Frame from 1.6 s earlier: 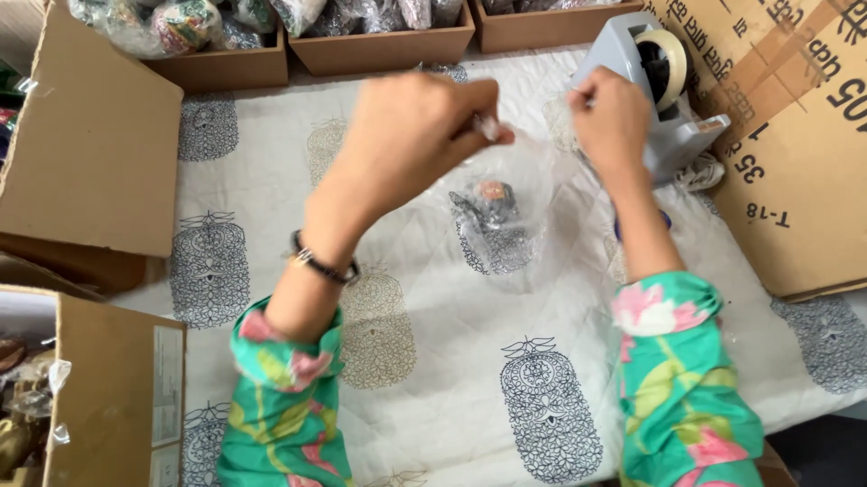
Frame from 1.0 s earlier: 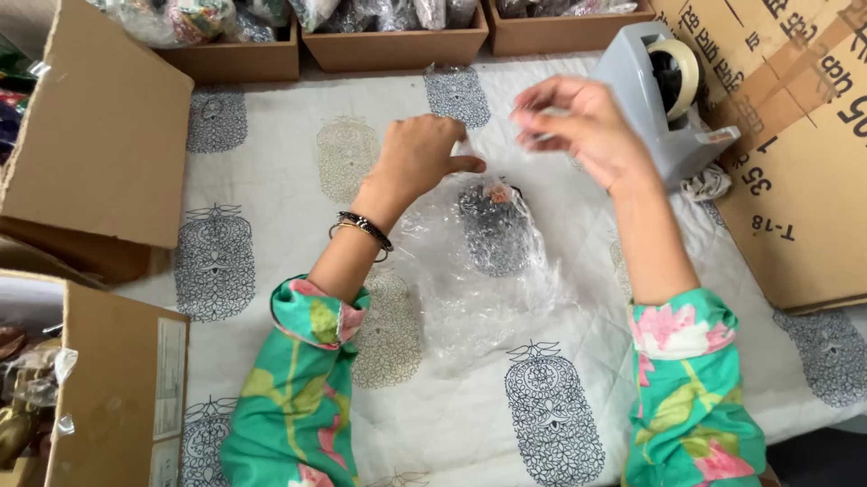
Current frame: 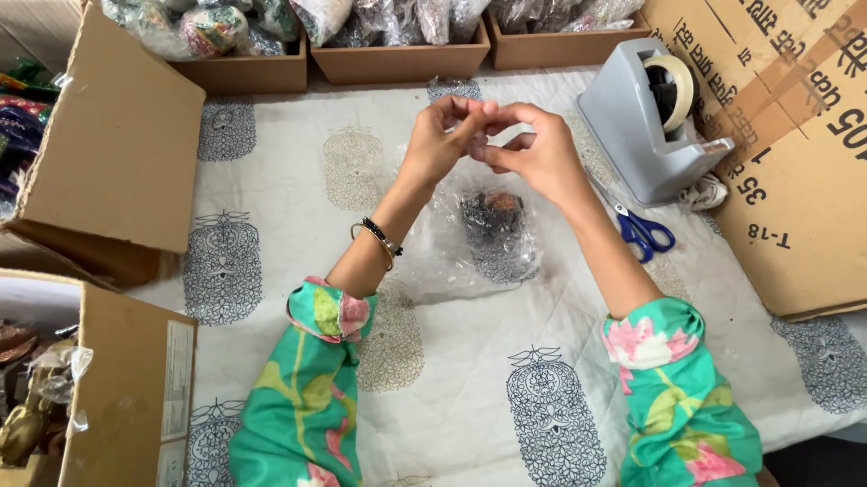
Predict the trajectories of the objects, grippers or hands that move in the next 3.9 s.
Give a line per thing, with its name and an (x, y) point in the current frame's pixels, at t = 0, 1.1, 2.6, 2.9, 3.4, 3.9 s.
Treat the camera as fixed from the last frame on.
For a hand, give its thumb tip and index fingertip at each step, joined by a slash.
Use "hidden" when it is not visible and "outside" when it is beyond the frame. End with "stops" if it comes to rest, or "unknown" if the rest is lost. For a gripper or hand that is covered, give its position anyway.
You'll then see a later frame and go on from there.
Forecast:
small scrap of clear tape: (481, 133) (492, 107) (501, 115) (483, 119) (487, 109) (346, 64)
left hand: (491, 109)/(483, 117) (486, 106)/(491, 97) (502, 118)/(499, 105) (479, 113)/(476, 83) (482, 102)/(468, 68) (375, 66)/(347, 52)
right hand: (478, 150)/(485, 128) (518, 110)/(502, 102) (522, 118)/(518, 100) (517, 128)/(508, 79) (530, 89)/(524, 63) (664, 44)/(648, 45)

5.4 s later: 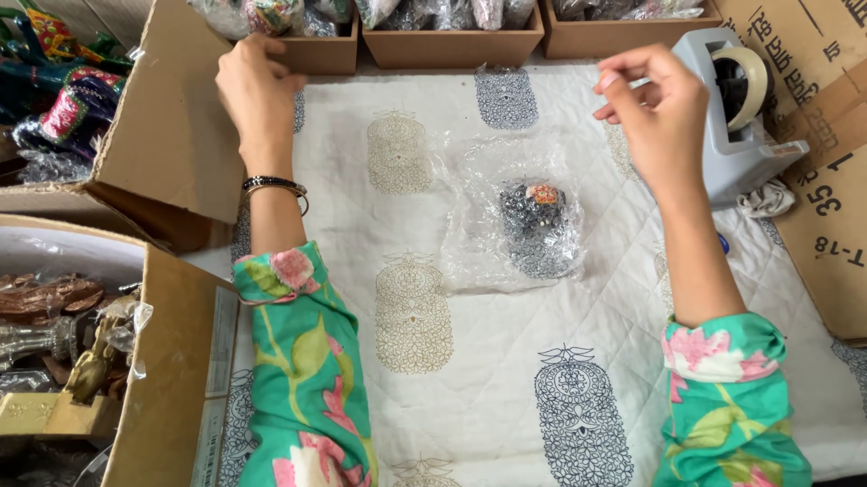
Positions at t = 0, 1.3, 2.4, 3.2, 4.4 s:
clear bubble wrap sheet: (512, 214) (518, 156) (504, 161) (538, 123) (533, 120)
left hand: (290, 76)/(279, 46) (469, 102)/(459, 64) (484, 114)/(469, 101) (534, 54)/(499, 49) (516, 89)/(523, 97)
right hand: (609, 71)/(607, 68) (581, 111)/(574, 103) (604, 101)/(602, 96) (610, 73)/(623, 56) (577, 101)/(567, 92)

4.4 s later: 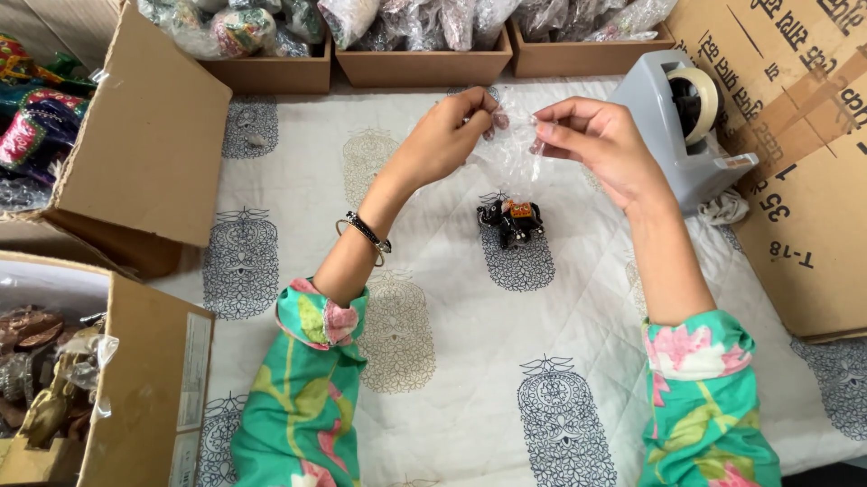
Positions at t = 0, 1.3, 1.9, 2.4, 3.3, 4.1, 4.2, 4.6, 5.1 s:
clear bubble wrap sheet: (504, 146) (497, 155) (511, 171) (504, 155) (480, 174) (496, 144) (495, 145) (498, 139) (547, 104)
left hand: (488, 116)/(495, 123) (514, 96)/(501, 92) (535, 122)/(520, 114) (519, 105)/(505, 95) (485, 106)/(484, 105) (507, 111)/(497, 92) (508, 111)/(494, 87) (503, 134)/(491, 87) (519, 81)/(527, 63)
right hand: (545, 128)/(536, 119) (539, 124)/(531, 120) (539, 111)/(543, 113) (534, 127)/(554, 100) (519, 138)/(524, 127) (524, 132)/(533, 100) (521, 140)/(523, 114) (539, 128)/(543, 115) (545, 114)/(551, 73)

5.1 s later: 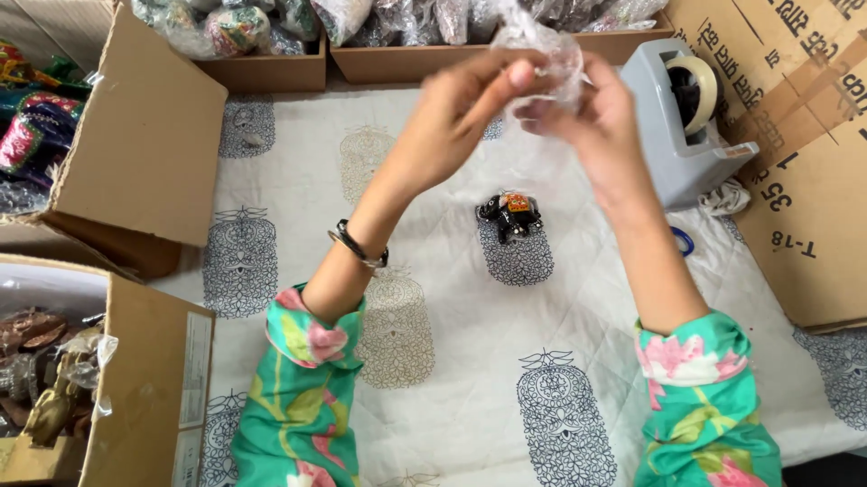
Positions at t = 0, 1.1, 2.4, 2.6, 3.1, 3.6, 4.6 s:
clear bubble wrap sheet: (542, 95) (514, 160) (525, 197) (528, 199) (558, 211) (524, 208) (515, 186)
left hand: (513, 72)/(520, 54) (487, 85)/(489, 94) (535, 136)/(536, 117) (532, 138)/(529, 122) (526, 132)/(524, 121) (514, 100)/(493, 83) (501, 127)/(486, 131)
right hand: (539, 104)/(545, 63) (583, 74)/(569, 75) (549, 101)/(540, 116) (553, 102)/(542, 118) (548, 126)/(558, 103) (537, 119)/(552, 100) (514, 125)/(525, 98)

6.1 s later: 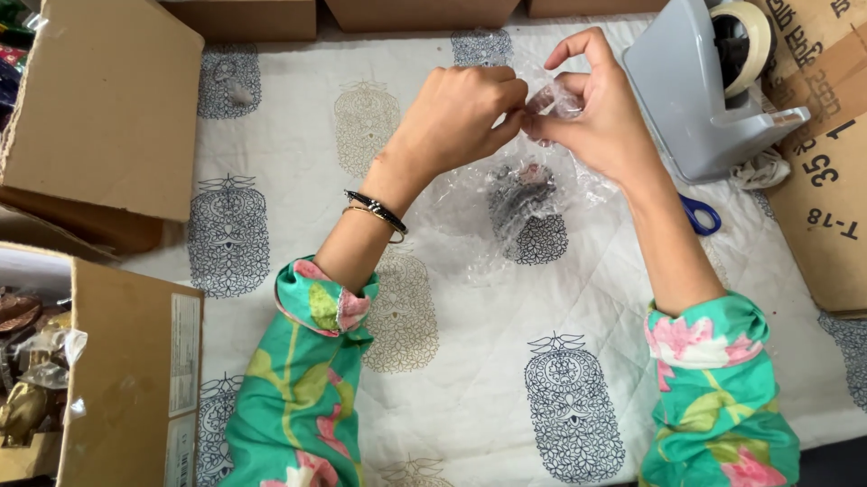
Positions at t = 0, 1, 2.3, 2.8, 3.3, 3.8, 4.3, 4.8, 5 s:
clear bubble wrap sheet: (515, 176) (528, 175) (520, 166) (513, 158) (532, 146) (565, 134) (554, 146) (504, 134) (499, 140)
left hand: (518, 117)/(507, 111) (510, 97)/(512, 89) (528, 94)/(514, 90) (506, 63)/(498, 53) (522, 93)/(497, 24) (527, 105)/(508, 47) (533, 111)/(512, 57) (470, 36)/(445, 49) (467, 23)/(459, 30)
right hand: (523, 125)/(555, 66) (532, 126)/(537, 62) (532, 117)/(553, 23) (520, 118)/(546, 15) (536, 97)/(537, 31) (606, 31)/(610, 10) (615, 30)/(620, 28) (546, 148)/(548, 39) (480, 128)/(508, 24)

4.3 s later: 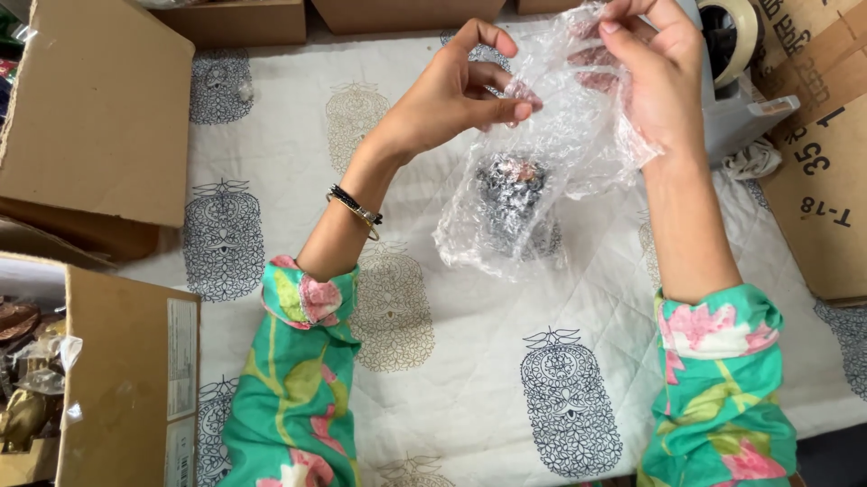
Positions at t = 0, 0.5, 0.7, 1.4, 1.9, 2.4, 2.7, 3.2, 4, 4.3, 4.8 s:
clear bubble wrap sheet: (549, 142) (500, 131) (495, 137) (520, 152) (515, 136) (517, 143) (517, 146) (527, 154) (519, 168) (507, 163) (515, 174)
left hand: (527, 108)/(505, 55) (463, 34)/(439, 49) (460, 22)/(452, 29) (512, 35)/(493, 33) (503, 29)/(487, 32) (503, 24)/(479, 35) (502, 24)/(480, 37) (536, 85)/(512, 75) (501, 99)/(488, 89) (469, 50)/(462, 41) (511, 80)/(487, 54)
right hand: (607, 25)/(612, 23) (537, 145)/(538, 36) (474, 126)/(498, 21) (589, 47)/outside (552, 89)/(549, 50) (559, 81)/(565, 34) (541, 112)/(550, 34) (542, 100)/(559, 28) (521, 123)/(521, 35) (520, 134)/(517, 37) (522, 134)/(521, 39)

